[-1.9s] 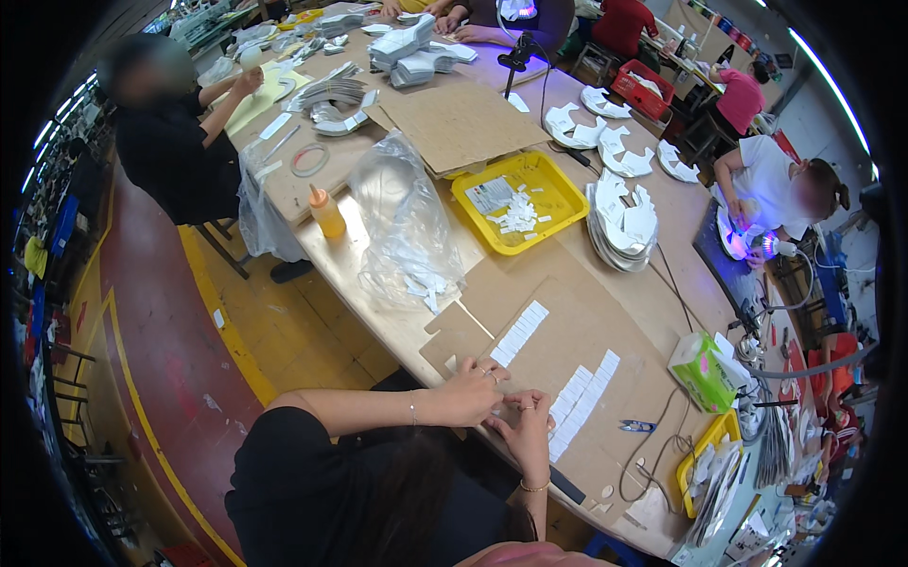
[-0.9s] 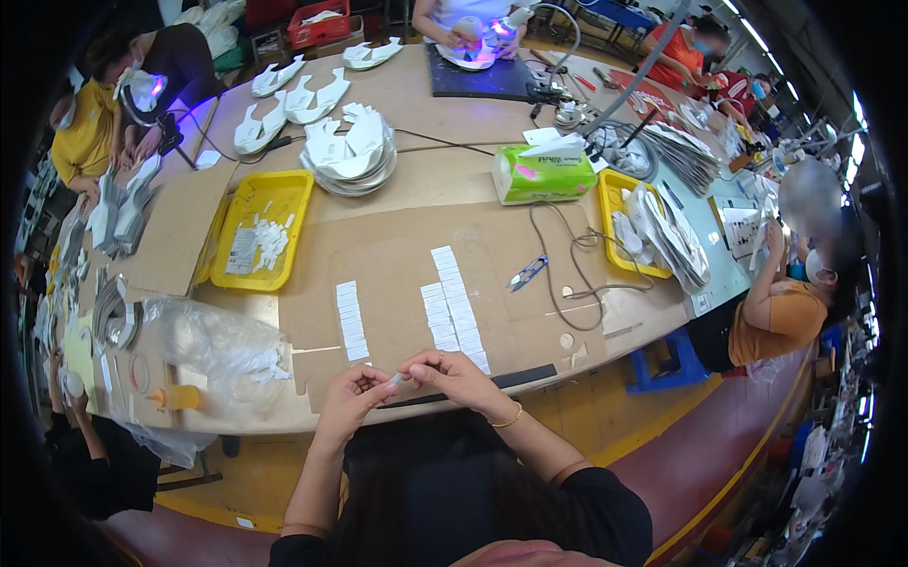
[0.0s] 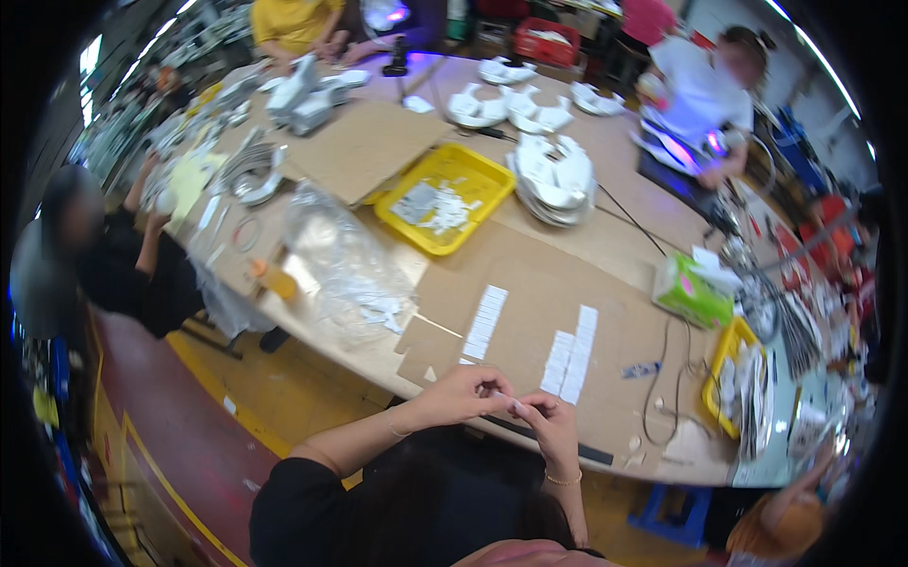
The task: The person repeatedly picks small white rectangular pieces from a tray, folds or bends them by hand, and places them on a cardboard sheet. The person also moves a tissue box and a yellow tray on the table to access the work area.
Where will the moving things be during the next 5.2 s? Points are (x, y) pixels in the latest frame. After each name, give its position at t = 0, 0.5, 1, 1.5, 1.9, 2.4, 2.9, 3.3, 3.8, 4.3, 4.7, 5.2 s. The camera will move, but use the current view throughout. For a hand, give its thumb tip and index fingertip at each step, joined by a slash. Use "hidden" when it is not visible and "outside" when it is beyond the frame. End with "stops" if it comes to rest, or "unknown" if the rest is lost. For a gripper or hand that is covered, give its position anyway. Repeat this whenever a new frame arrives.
small white rectangular piece: (514, 405) (510, 400) (492, 397) (504, 402) (512, 404) (515, 403) (517, 399) (525, 388) (523, 387) (520, 405) (530, 424) (528, 431)
left hand: (510, 404)/(507, 399) (511, 404)/(507, 400) (490, 395)/(488, 392) (497, 398)/(499, 394) (504, 403)/(509, 395) (505, 402)/(510, 394) (506, 399)/(511, 390) (518, 391)/(523, 382) (517, 386)/(521, 377) (505, 403)/(515, 390) (513, 427)/(514, 418) (509, 434)/(522, 423)
right hand: (513, 404)/(512, 401) (512, 405)/(512, 403) (497, 403)/(498, 398) (503, 407)/(506, 405) (509, 410)/(515, 407) (514, 407)/(517, 406) (514, 402)/(519, 400) (528, 394)/(532, 392) (522, 391)/(526, 391) (515, 411)/(526, 406) (514, 428)/(530, 421) (512, 437)/(531, 430)

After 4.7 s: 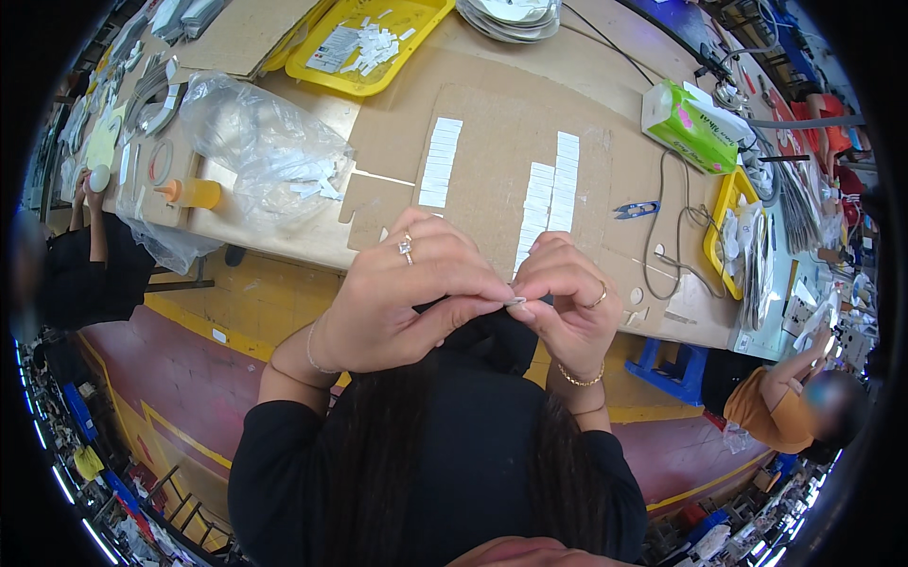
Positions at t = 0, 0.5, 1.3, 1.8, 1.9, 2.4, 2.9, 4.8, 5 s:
small white rectangular piece: (516, 301) (516, 311) (501, 267) (513, 263) (515, 261) (510, 263) hidden hidden hidden
left hand: (493, 307)/(493, 296) (490, 318)/(505, 304) (499, 280)/(506, 239) (500, 271)/(492, 263) (502, 271)/(493, 262) (501, 272)/(489, 264) (426, 96)/(422, 94) (480, 184)/(469, 200) (475, 185)/(465, 193)
right hand: (496, 307)/(516, 294) (494, 321)/(519, 309) (509, 271)/(520, 270) (513, 257)/(519, 262) (515, 255)/(521, 262) (514, 260)/(523, 264) (583, 246)/(546, 232) (533, 238)/(521, 225) (524, 234)/(515, 221)

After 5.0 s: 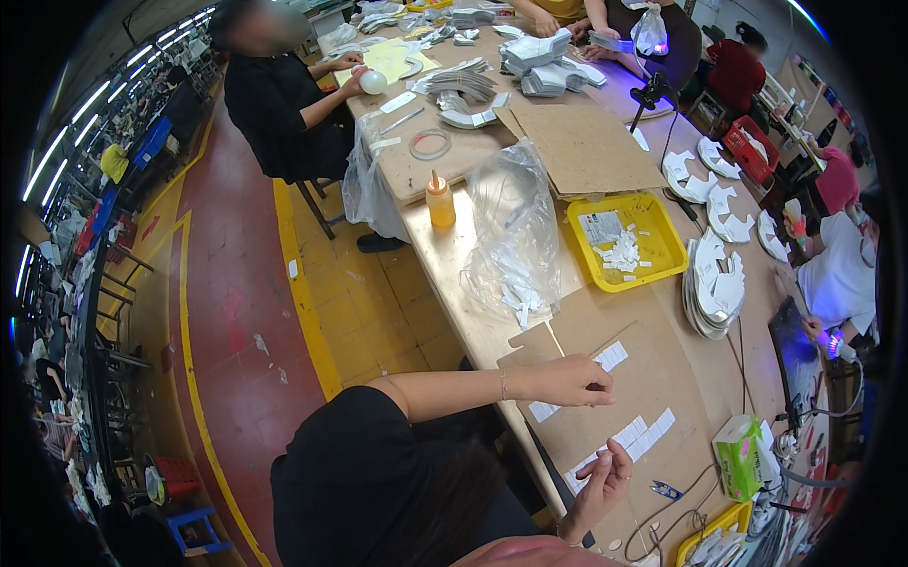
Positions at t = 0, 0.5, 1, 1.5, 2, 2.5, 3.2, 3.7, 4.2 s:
left hand: (610, 402)/(597, 400) (608, 404)/(598, 400) (608, 405)/(599, 400) (603, 377)/(601, 370) (606, 134)/(617, 100) (575, 83)/(575, 73) (555, 380)/(580, 376) (545, 406)/(563, 385) (555, 411)/(574, 388)
right hand: (608, 453)/(609, 441) (602, 449)/(602, 438) (599, 444)/(599, 432) (591, 436)/(589, 425) (587, 433)/(585, 423) (582, 427)/(581, 419) (574, 431)/(570, 421) (562, 442)/(562, 432) (559, 442)/(562, 431)

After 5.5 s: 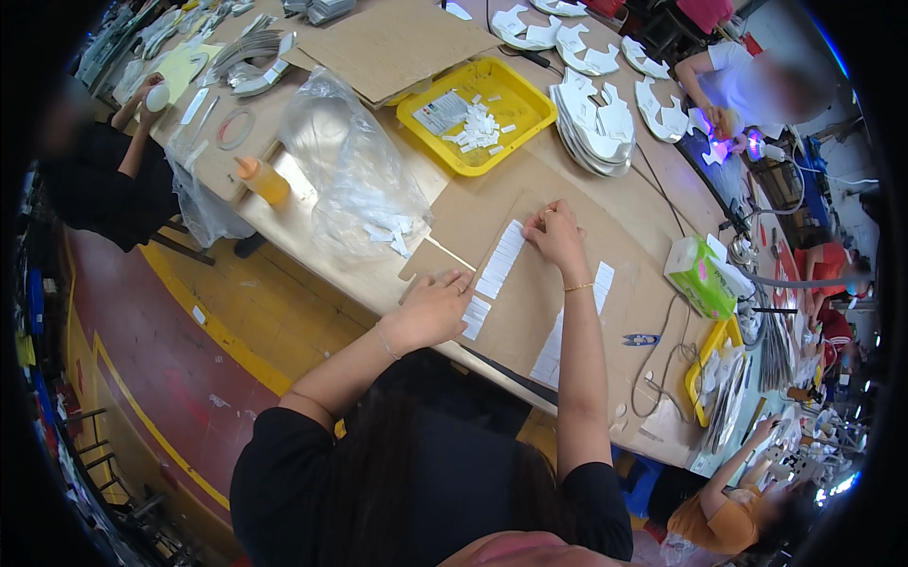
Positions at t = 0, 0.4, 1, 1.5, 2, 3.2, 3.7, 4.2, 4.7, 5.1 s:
small white rectangular piece: (518, 225) (519, 225) (536, 248) (535, 277) (532, 310) (551, 339) (554, 354) (553, 359) (554, 378) (561, 398)
left hand: (457, 325)/(467, 288) (459, 324)/(468, 286) (477, 298)/(475, 259) (516, 329)/(510, 321) (515, 306)/(518, 299) (531, 336)/(526, 325) (534, 350)/(530, 337) (534, 355)/(532, 348) (527, 373)/(539, 366) (529, 395)/(546, 389)
right hand: (525, 235)/(532, 230) (524, 229)/(532, 230) (539, 258)/(546, 258) (513, 328)/(523, 326) (544, 309)/(539, 302) (542, 344)/(538, 339) (535, 360)/(537, 355) (532, 365)/(538, 353) (527, 381)/(544, 371) (528, 400)/(549, 392)

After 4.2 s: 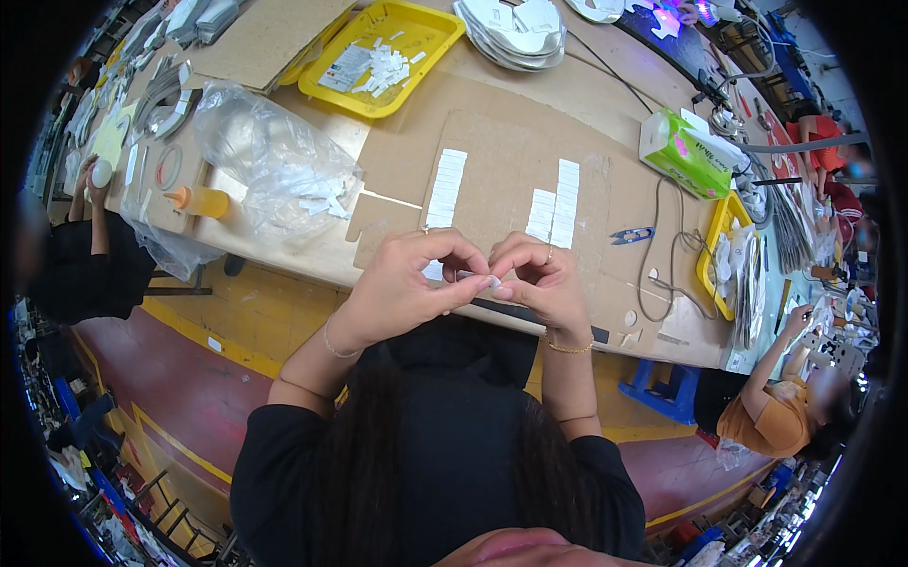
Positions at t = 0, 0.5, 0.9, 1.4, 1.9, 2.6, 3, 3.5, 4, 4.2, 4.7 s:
small white rectangular piece: (491, 282) (491, 306) (498, 331) (491, 332) (496, 307) (476, 282) hidden hidden hidden hidden hidden
small white rectangular piece: (454, 153) (454, 153) (454, 153) (454, 153) (454, 153) (454, 153) (454, 153) (454, 153) (452, 155) (454, 151) (469, 191)
left hand: (484, 282)/(479, 274) (475, 305)/(486, 294) (481, 330)/(494, 320) (484, 338)/(498, 325) (481, 301)/(471, 296) (455, 274)/(446, 264) (384, 67)/(366, 60) (431, 189)/(437, 168) (433, 190)/(439, 171) (431, 190)/(440, 171) (449, 200)/(443, 170)
right hand: (489, 294)/(493, 278) (485, 314)/(500, 298) (486, 335)/(507, 322) (492, 344)/(516, 333) (522, 316)/(518, 297) (493, 288)/(494, 274) (507, 280)/(511, 264) (464, 159)/(468, 149) (465, 159)/(474, 152) (462, 156)/(472, 151) (480, 189)/(488, 184)

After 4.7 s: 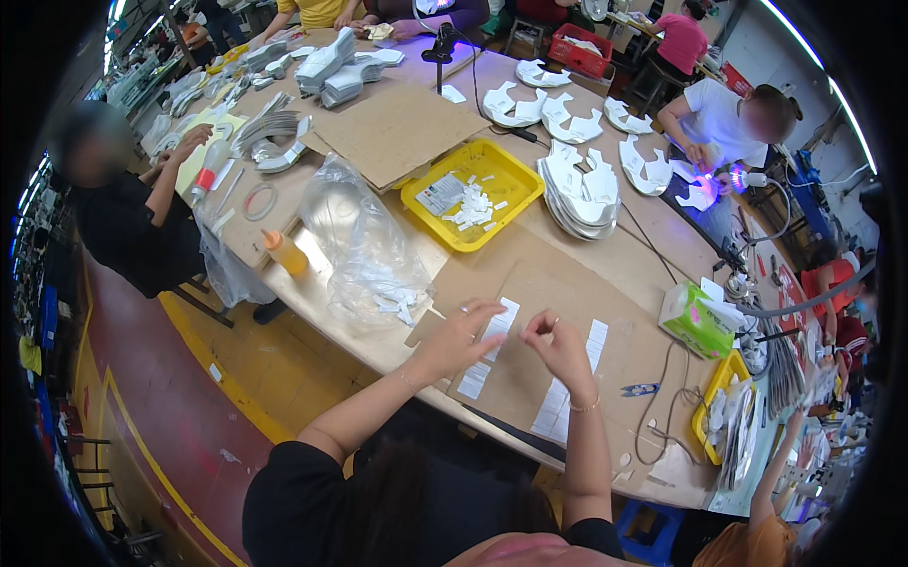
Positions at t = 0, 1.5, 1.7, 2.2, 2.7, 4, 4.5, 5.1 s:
small white rectangular piece: (522, 333) (530, 383) (536, 384) (553, 414) (560, 440) (547, 353) hidden hidden
left hand: (500, 335)/(501, 309) (527, 383)/(527, 377) (523, 388)/(523, 381) (525, 425)/(533, 417) (531, 454)/(545, 445) (514, 349)/(515, 339) (485, 262)/(485, 245) (477, 335)/(485, 322)
right hand: (526, 332)/(533, 330) (539, 385)/(533, 383) (529, 392)/(534, 386) (527, 431)/(544, 420) (535, 456)/(552, 447) (556, 410)/(551, 411) (519, 336)/(522, 331) (507, 308)/(516, 304)

